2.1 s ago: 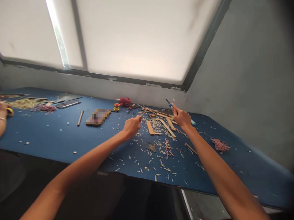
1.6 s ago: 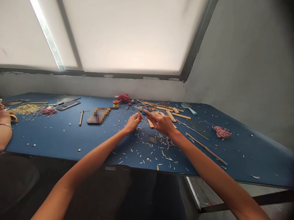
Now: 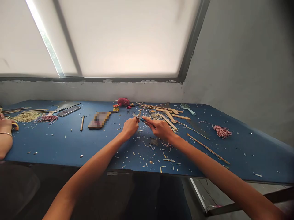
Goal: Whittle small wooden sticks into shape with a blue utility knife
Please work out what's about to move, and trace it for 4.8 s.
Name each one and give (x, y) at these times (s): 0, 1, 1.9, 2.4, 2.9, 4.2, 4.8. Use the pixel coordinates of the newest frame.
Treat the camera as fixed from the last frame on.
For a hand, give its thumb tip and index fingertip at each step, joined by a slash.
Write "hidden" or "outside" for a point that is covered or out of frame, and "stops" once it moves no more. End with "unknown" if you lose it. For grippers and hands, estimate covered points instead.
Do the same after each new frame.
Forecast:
blue utility knife: (143, 120) (144, 118) (153, 109) (144, 118) (146, 117) (156, 117) (149, 116)
left hand: (136, 120)/(138, 122) (136, 118)/(136, 119) (140, 116)/(141, 119) (137, 114)/(138, 119) (141, 116)/(138, 121) (141, 119)/(140, 117) (140, 119)/(137, 115)
right hand: (147, 125)/(143, 116) (149, 122)/(144, 114) (158, 115)/(155, 106) (151, 125)/(147, 116) (154, 123)/(148, 116) (158, 111)/(154, 116) (153, 118)/(150, 121)

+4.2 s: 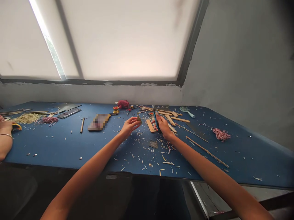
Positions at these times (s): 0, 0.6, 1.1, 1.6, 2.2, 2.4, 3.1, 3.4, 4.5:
blue utility knife: (156, 120) (149, 119) (149, 119) (146, 123) (147, 124) (147, 123) (153, 121) (185, 115) (155, 119)
small whittled wooden piece: (138, 118) (137, 118) (138, 118) (138, 118) (139, 118) (140, 118) (143, 119) (129, 118) (142, 113)
left hand: (141, 122)/(140, 120) (140, 121)/(137, 118) (139, 119)/(140, 120) (139, 119)/(138, 123) (139, 120)/(139, 125) (139, 121)/(138, 125) (143, 121)/(141, 122) (129, 121)/(127, 123) (143, 113)/(143, 118)
right hand: (158, 113)/(154, 118) (153, 120)/(150, 124) (149, 124)/(149, 123) (146, 127)/(148, 124) (146, 127)/(149, 124) (147, 127)/(150, 125) (152, 124)/(156, 122) (179, 112)/(177, 117) (156, 120)/(159, 121)

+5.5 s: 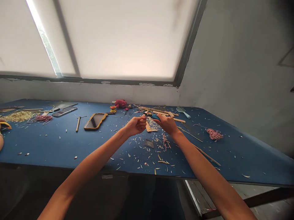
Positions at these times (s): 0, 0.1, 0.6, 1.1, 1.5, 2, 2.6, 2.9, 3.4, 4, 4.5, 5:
blue utility knife: (154, 116) (155, 116) (178, 107) (171, 111) (153, 119) (152, 119) (152, 116) (176, 116) (169, 107) (158, 113) (161, 113) (157, 115)
small whittled wooden piece: (144, 116) (144, 117) (145, 130) (144, 111) (143, 116) (143, 114) (142, 116) (173, 152) (144, 119) (150, 118) (142, 114) (145, 116)
left hand: (146, 116)/(143, 118) (146, 116)/(142, 118) (147, 135)/(144, 138) (144, 112)/(146, 116) (144, 115)/(144, 121) (143, 114)/(144, 119) (144, 117)/(142, 116) (164, 146)/(164, 154) (145, 121)/(147, 125) (152, 118)/(155, 122) (148, 117)/(145, 121) (156, 125)/(152, 123)
right hand: (154, 120)/(158, 118) (153, 121)/(157, 118) (182, 108)/(179, 114) (171, 111)/(169, 115) (153, 120)/(156, 121) (151, 122)/(155, 121) (149, 120)/(154, 117) (170, 111)/(171, 119) (175, 97)/(167, 110) (161, 105)/(155, 115) (160, 110)/(164, 115) (157, 112)/(161, 118)

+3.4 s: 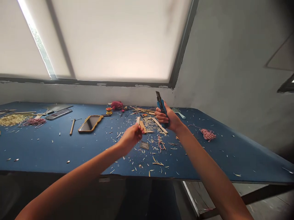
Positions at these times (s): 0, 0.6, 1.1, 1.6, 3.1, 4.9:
blue utility knife: (162, 109) (152, 115) (155, 115) (151, 117) (166, 163) hidden
small whittled wooden piece: (138, 121) (144, 120) (136, 116) (138, 119) (118, 113) (127, 115)
left hand: (139, 123)/(141, 127) (146, 120)/(149, 124) (142, 119)/(140, 123) (149, 128)/(146, 125) (125, 117)/(123, 117) (132, 119)/(130, 119)
right hand: (167, 99)/(160, 112) (155, 107)/(150, 116) (154, 112)/(158, 117) (152, 114)/(155, 120) (183, 156)/(160, 155) unknown

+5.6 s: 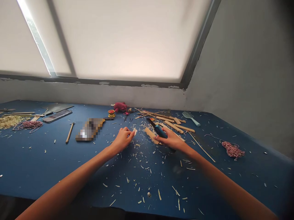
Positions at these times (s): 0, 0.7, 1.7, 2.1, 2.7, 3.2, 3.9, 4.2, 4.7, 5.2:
blue utility knife: (159, 131) (165, 136) (174, 135) (176, 135) (176, 134) (172, 131) (155, 143) (157, 138) (166, 130) (162, 148)
small whittled wooden piece: (135, 131) hidden (138, 143) stops
flat wooden slat with a hole: (152, 135) (147, 139) (156, 144) (151, 139) (159, 147) (151, 143) (149, 135) (150, 132) (148, 130) (140, 147)
left hand: (136, 131)/(133, 140) (148, 139)/(151, 138) (155, 148)/(159, 150) (143, 137)/(142, 136) (143, 133)/(154, 139) (151, 143)/(155, 150) (147, 144)/(144, 147) (145, 141)/(142, 143) (141, 138)/(138, 139) (139, 153)/(138, 161)
right hand: (154, 138)/(158, 135) (154, 147)/(157, 145) (163, 137)/(168, 144) (164, 135)/(171, 141) (164, 135)/(171, 138) (167, 133)/(166, 133) (156, 147)/(158, 146) (158, 142)/(163, 142) (175, 130)/(177, 129) (165, 154)/(168, 155)

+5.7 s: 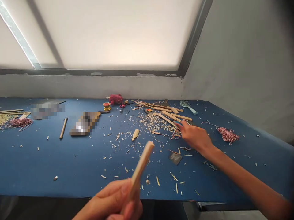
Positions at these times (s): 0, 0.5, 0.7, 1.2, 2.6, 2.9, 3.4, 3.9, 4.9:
blue utility knife: (181, 125) (176, 138) (174, 137) (171, 145) (197, 112) (186, 126) (180, 114) (195, 116) (164, 123)
small whittled wooden piece: (136, 134) (136, 134) (136, 134) (136, 134) (136, 134) (136, 134) (136, 134) (136, 133) (148, 125)
flat wooden slat with a hole: (142, 168) (140, 152) (146, 160) (152, 160) (187, 122) (172, 134) (174, 131) (188, 128) (191, 125)
left hand: (135, 166)/(133, 186) (144, 163)/(145, 172) (149, 174)/(149, 181) (144, 172)/(158, 183) (151, 176)/(156, 164) (150, 176)/(157, 166) (149, 175)/(155, 167) (137, 143)/(136, 142) (149, 125)/(154, 126)
right hand: (175, 126)/(178, 129) (176, 128)/(168, 142) (161, 141)/(163, 144) (162, 141)/(168, 151) (185, 108)/(187, 116) (178, 120)/(171, 132) (171, 119)/(168, 121) (185, 120)/(190, 119) (163, 127)/(164, 127)

